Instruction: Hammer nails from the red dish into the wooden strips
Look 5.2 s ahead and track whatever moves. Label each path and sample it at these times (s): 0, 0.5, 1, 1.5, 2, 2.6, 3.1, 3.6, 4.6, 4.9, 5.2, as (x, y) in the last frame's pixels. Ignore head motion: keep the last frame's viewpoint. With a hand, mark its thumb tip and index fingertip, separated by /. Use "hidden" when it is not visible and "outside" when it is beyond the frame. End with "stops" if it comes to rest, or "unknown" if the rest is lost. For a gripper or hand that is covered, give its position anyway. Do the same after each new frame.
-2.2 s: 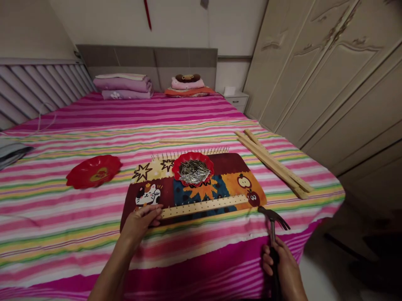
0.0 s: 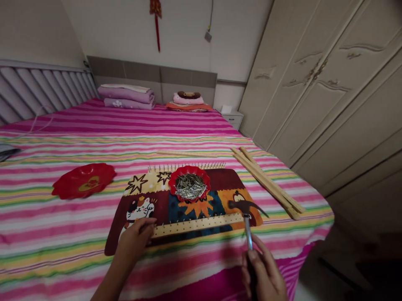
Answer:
claw hammer: (249, 238) (260, 246) (269, 252) (269, 258) (269, 258) (249, 248) (165, 238) (169, 238) hidden hidden (270, 259)
steel nail: hidden hidden (179, 180) (144, 223) (145, 226) (145, 228) (147, 228) (147, 227) hidden hidden hidden
left hand: (155, 223)/(156, 222) (177, 182)/(178, 183) (177, 180)/(177, 183) (149, 224)/(144, 224) (149, 226)/(145, 227) (148, 229)/(148, 229) (147, 231)/(147, 233) (147, 230)/(148, 232) (181, 185)/(182, 186) (182, 183)/(183, 185) (168, 186)/(166, 185)

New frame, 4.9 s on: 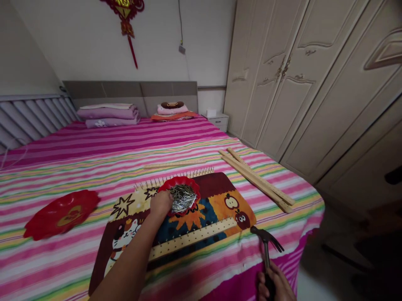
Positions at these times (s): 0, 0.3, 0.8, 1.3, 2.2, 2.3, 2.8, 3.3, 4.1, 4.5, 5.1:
claw hammer: hidden (266, 260) (267, 262) (271, 262) (135, 269) (136, 266) (219, 259) (269, 272) (266, 269) stops
wooden strip with rows of holes: (184, 241) (184, 241) (184, 241) (184, 241) (184, 241) (184, 241) (184, 241) (179, 244) (203, 235) stops
steel nail: hidden (152, 202) (122, 255) (123, 255) (125, 261) (126, 257) hidden hidden hidden hidden hidden
left hand: (170, 196)/(171, 199) (153, 203)/(152, 202) (124, 256)/(120, 258) (122, 258)/(120, 258) (124, 263)/(127, 261) (125, 262)/(127, 260) (87, 282)/(89, 273) (120, 276)/(121, 260) (156, 215)/(158, 215) (173, 206)/(173, 208) (160, 211)/(156, 210)

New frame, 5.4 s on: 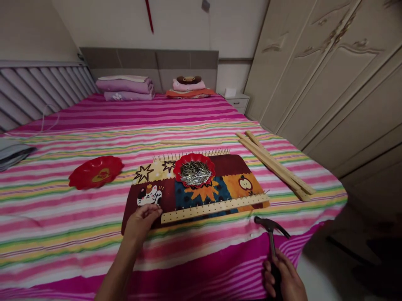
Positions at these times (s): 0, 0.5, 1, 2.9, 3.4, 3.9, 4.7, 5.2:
steel nail: (159, 207) (166, 210) (169, 212) hidden hidden hidden hidden hidden
steel nail: hidden hidden hidden hidden (189, 175) (164, 183) (158, 211) (160, 212)
left hand: (163, 208)/(159, 208) (168, 211)/(167, 211) (169, 213)/(168, 213) (193, 175)/(190, 177) (189, 174)/(189, 176) (167, 184)/(165, 179) (161, 212)/(157, 211) (163, 212)/(159, 214)

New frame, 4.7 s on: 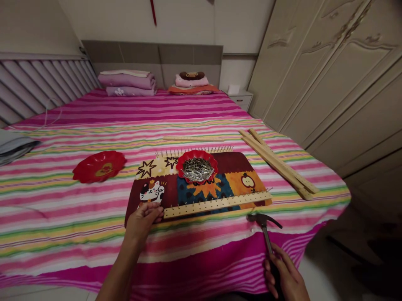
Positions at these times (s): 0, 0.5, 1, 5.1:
claw hammer: (268, 242) (268, 243) (255, 240) (284, 238)
left hand: (164, 208)/(160, 206) (165, 207)/(161, 209) (165, 210)/(164, 210) (211, 172)/(205, 172)
right hand: (269, 251)/(269, 243) (269, 251)/(269, 242) (259, 256)/(255, 240) (290, 248)/(285, 243)

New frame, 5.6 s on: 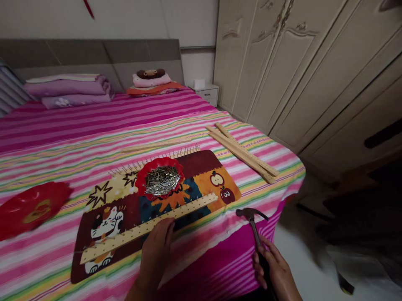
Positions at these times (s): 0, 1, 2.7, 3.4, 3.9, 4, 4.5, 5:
claw hammer: (256, 236) (256, 235) (251, 227) (251, 227) (250, 229) stops
steel nail: (173, 220) (213, 195) hidden hidden hidden hidden hidden hidden
steel nail: hidden hidden hidden (170, 182) (183, 193) (190, 199) (207, 197) (207, 196)
left hand: (172, 226)/(173, 221) (212, 197)/(215, 197) (202, 199)/(205, 197) (168, 182)/(170, 186) (183, 194)/(181, 194) (193, 202)/(190, 201) (208, 198)/(208, 198) (207, 198)/(209, 197)
right hand: (260, 243)/(257, 236) (261, 241)/(257, 235) (256, 239)/(254, 230) (257, 236)/(253, 230) stops

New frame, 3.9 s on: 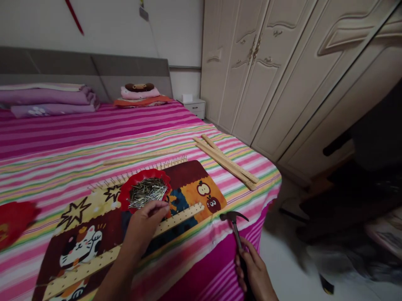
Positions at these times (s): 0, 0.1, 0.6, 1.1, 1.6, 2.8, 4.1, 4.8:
steel nail: (170, 205) (177, 210) (195, 207) (195, 206) (195, 206) hidden hidden hidden
left hand: (170, 206)/(168, 207) (180, 213)/(177, 213) (195, 209)/(196, 209) (195, 209)/(196, 208) (195, 209)/(198, 211) (161, 195)/(164, 196) (186, 218)/(186, 219) (191, 211)/(190, 211)
right hand: (241, 245)/(239, 239) (241, 244)/(239, 239) (240, 245)/(239, 239) (240, 244)/(239, 239) (235, 246)/(229, 230) (240, 244)/(239, 237) stops

